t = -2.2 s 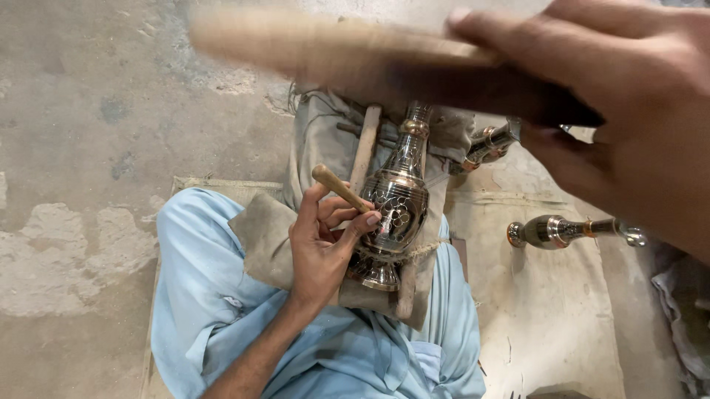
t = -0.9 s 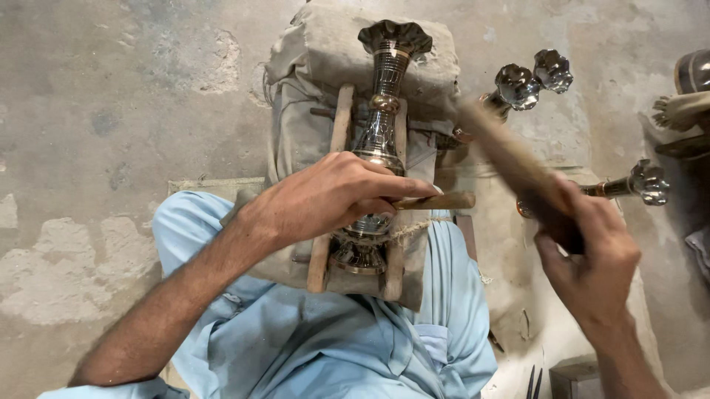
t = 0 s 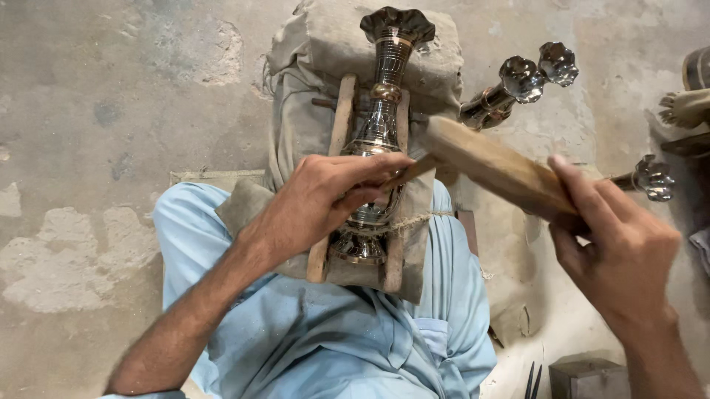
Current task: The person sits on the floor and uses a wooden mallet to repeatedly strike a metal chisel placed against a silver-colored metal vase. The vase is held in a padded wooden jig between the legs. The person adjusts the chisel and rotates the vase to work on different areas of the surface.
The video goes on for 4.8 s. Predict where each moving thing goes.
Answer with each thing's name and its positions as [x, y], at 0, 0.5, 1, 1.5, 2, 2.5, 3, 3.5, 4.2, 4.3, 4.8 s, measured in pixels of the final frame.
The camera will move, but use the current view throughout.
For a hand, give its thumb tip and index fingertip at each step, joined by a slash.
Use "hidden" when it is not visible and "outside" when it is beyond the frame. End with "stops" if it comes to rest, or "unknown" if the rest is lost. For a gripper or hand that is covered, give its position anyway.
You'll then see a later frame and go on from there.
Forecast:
flat wooden mallet: [505, 173] [463, 133] [404, 122] [443, 122] [498, 160] [520, 241] [475, 232] [603, 210] [573, 94] [495, 149] [522, 75]
wooden-handled chisel: [408, 174] [340, 164] [347, 171] [387, 163] [418, 174] [437, 215] [442, 187] [442, 190] [409, 162] [404, 163] [376, 159]
left hand: [380, 199]/[406, 158] [364, 187]/[334, 145] [364, 189]/[337, 151] [377, 193]/[377, 145] [388, 201]/[414, 158] [378, 203]/[439, 197] [399, 203]/[443, 173] [391, 200]/[437, 178] [384, 190]/[405, 144] [381, 192]/[395, 149] [382, 188]/[368, 140]
right hand: [562, 211]/[561, 162] [564, 179]/[531, 114] [531, 111]/[454, 51] [568, 166]/[528, 71] [565, 208]/[567, 152] [532, 247]/[553, 232] [492, 275]/[499, 225] [532, 238]/[572, 216] [561, 180]/[620, 101] [575, 202]/[554, 129] [581, 161]/[582, 73]

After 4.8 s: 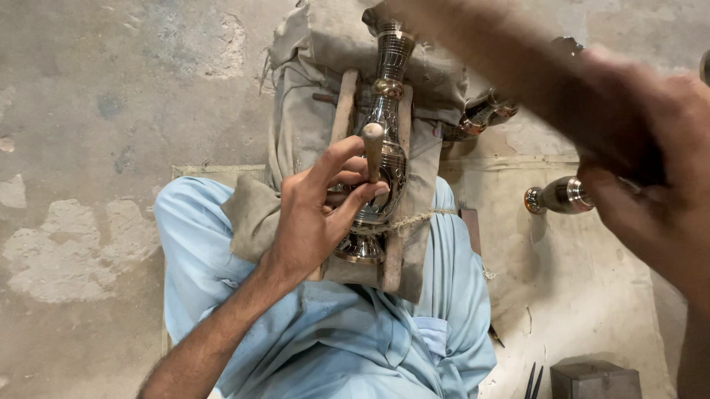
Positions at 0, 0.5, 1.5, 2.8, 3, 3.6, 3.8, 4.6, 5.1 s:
flat wooden mallet: [527, 72] [524, 70] [621, 157] [463, 216] [597, 263] [468, 239] [551, 216] [661, 125] [567, 98]
wooden-handled chisel: [374, 157] [386, 153] [441, 181] [446, 205] [447, 213] [455, 187] [456, 195] [438, 157] [410, 144]
left hand: [380, 187]/[366, 137] [385, 185]/[375, 138] [402, 201]/[440, 167] [390, 202]/[447, 187] [397, 201]/[449, 194] [406, 191]/[454, 174] [406, 192]/[462, 177] [400, 185]/[434, 136] [390, 180]/[400, 132]
right hand: [586, 163]/[589, 71] [565, 147]/[554, 45] [549, 204]/[600, 168] [466, 265]/[486, 225] [493, 256]/[532, 245] [466, 269]/[488, 231] [497, 252]/[522, 237] [576, 203]/[623, 176] [585, 182]/[610, 98]

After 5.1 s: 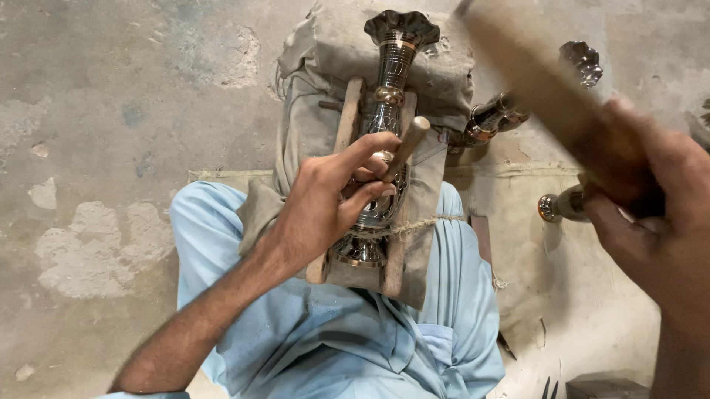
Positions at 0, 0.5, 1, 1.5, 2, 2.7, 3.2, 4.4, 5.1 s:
flat wooden mallet: [560, 105] [501, 149] [488, 129] [504, 128] [524, 145] [523, 176] [536, 217] [508, 243] [543, 236]
wooden-handled chisel: [405, 151] [386, 151] [381, 159] [414, 157] [437, 162] [442, 183] [445, 203] [455, 192] [457, 194]
left hand: [386, 186]/[394, 139] [386, 187]/[375, 139] [390, 186]/[376, 140] [400, 190]/[407, 139] [403, 196]/[429, 150] [400, 206]/[440, 172] [398, 211]/[447, 192] [412, 195]/[450, 186] [409, 191]/[460, 178]
right hand: [582, 190]/[601, 104] [573, 202]/[550, 129] [616, 170]/[585, 91] [586, 186]/[597, 105] [576, 202]/[594, 140] [555, 220]/[582, 185] [525, 251]/[568, 215] [485, 273]/[519, 253] [502, 261]/[526, 250]

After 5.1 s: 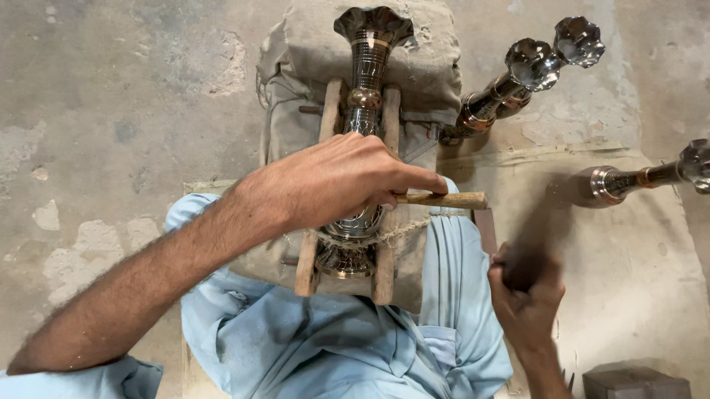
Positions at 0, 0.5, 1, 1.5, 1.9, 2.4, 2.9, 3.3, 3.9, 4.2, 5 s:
flat wooden mallet: [540, 233] [558, 169] [500, 96] [464, 119] [456, 79] [428, 114] [456, 115] [549, 69] [483, 124] [527, 133] [531, 148]
wooden-handled chisel: [438, 199] [417, 160] [377, 144] [351, 155] [338, 159] [339, 162] [373, 158] [398, 151] [409, 159] [419, 169] [423, 144]
left hand: [387, 199]/[440, 182] [378, 196]/[408, 143] [368, 187]/[369, 136] [363, 192]/[342, 146] [361, 185]/[334, 144] [361, 189]/[333, 146] [371, 187]/[363, 139] [379, 188]/[386, 138] [386, 198]/[401, 148] [390, 200]/[413, 153] [388, 182]/[417, 135]
right hand: [498, 261]/[523, 248] [536, 220]/[580, 173] [579, 181]/[557, 87] [587, 161]/[517, 80] [607, 143]/[570, 41] [565, 124]/[491, 38] [571, 152]/[535, 55] [563, 160]/[601, 64] [550, 176]/[559, 117] [550, 192]/[573, 129] [508, 235]/[539, 205]

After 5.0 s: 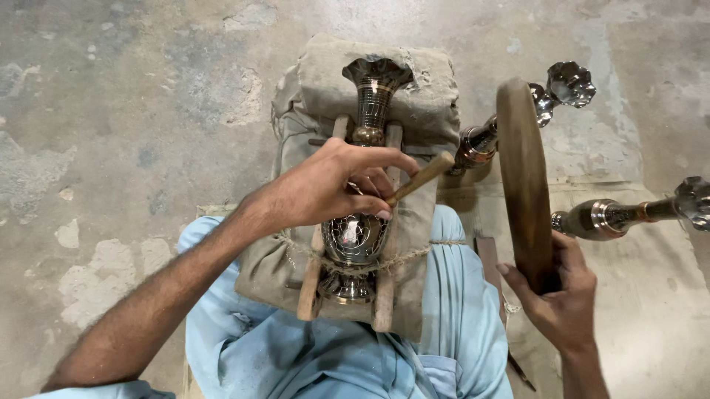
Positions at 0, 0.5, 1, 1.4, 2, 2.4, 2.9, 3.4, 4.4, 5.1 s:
flat wooden mallet: [525, 183] [579, 201] [554, 170] [519, 99] [411, 60] [351, 131] [359, 109] [362, 136] [399, 120] [422, 133]
wooden-handled chisel: [420, 178] [435, 211] [428, 193] [387, 169] [348, 173] [331, 188] [329, 183] [332, 191] [356, 172] [384, 176]
left hand: [387, 213]/[415, 170] [391, 225]/[431, 202] [386, 218]/[422, 186] [370, 207]/[379, 161] [360, 209]/[340, 164] [355, 215]/[327, 178] [357, 209]/[328, 177] [356, 209]/[324, 181] [368, 205]/[353, 166] [376, 209]/[374, 164]
right hand: [504, 266]/[534, 237] [502, 255]/[516, 256] [506, 249]/[523, 243] [526, 197]/[557, 147] [515, 134]/[489, 54] [487, 148]/[437, 83] [481, 141]/[443, 63] [476, 126]/[405, 71] [516, 135]/[465, 79] [545, 169]/[516, 119]

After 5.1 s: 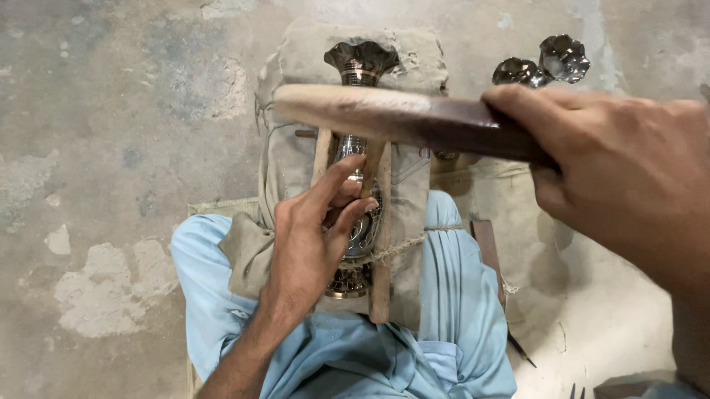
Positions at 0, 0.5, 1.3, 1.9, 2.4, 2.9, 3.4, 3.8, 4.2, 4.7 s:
flat wooden mallet: [410, 120] [426, 136] [465, 209] [615, 304] [452, 259] [530, 308] [571, 321] [511, 276] [510, 237] [562, 143]
wooden-handled chisel: [372, 168] [394, 180] [414, 183] [424, 233] [433, 219] [427, 243] [423, 248] [423, 235] [421, 210] [403, 163]
left hand: [366, 202]/[361, 156] [375, 214]/[382, 165] [374, 213]/[408, 175] [374, 212]/[422, 213] [391, 219]/[434, 207] [380, 230]/[421, 226] [380, 218]/[423, 226] [377, 222]/[420, 218] [367, 212]/[411, 199] [367, 200]/[395, 152]
right hand: [539, 152]/[507, 101] [526, 165]/[504, 120] [482, 250]/[494, 218] [515, 251]/[541, 246] [464, 285]/[470, 249] [496, 270]/[513, 270] [493, 268]/[529, 272] [492, 276]/[504, 267] [507, 269]/[526, 244] [536, 225]/[577, 180]

